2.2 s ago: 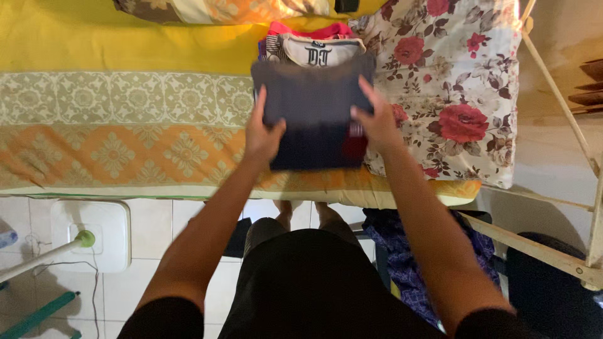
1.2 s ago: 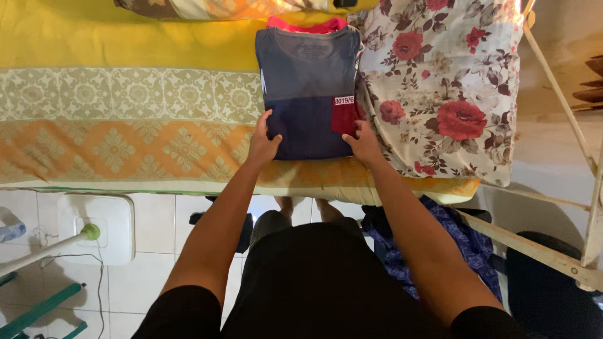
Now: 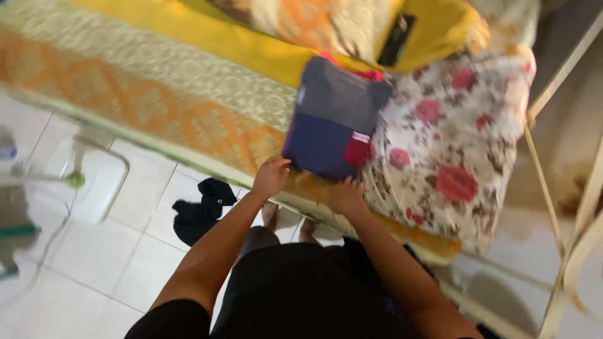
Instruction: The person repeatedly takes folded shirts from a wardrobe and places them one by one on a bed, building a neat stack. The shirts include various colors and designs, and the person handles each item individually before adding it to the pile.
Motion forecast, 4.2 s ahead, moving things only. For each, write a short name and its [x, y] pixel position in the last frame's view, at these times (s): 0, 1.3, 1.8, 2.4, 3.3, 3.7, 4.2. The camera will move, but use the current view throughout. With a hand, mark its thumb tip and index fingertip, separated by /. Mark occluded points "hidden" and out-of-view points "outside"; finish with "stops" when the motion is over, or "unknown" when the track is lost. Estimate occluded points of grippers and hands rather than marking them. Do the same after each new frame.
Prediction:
left hand: [287, 168]/[288, 155] outside outside outside outside outside outside
right hand: [327, 192]/[336, 173] outside outside outside outside outside outside

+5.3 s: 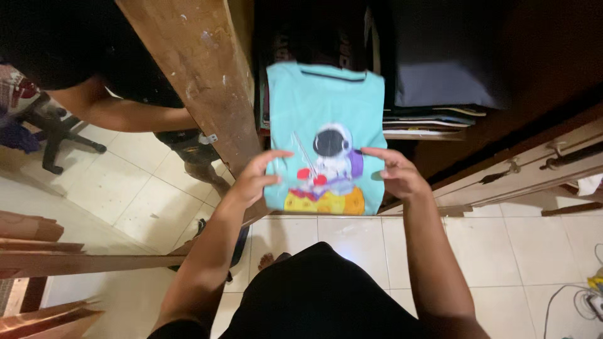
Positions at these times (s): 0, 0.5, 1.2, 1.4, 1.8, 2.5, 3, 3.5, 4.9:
turquoise astronaut T-shirt: [325, 139] [328, 130] [343, 166] [342, 190] [377, 231] outside outside outside outside
left hand: [280, 180]/[291, 153] [293, 143]/[297, 127] [288, 189]/[282, 149] [283, 195]/[280, 161] [321, 218]/[335, 192] outside outside outside outside
right hand: [375, 171]/[361, 141] [372, 143]/[368, 117] [362, 179]/[368, 143] [360, 197]/[371, 162] [397, 266]/[423, 241] outside outside outside unknown

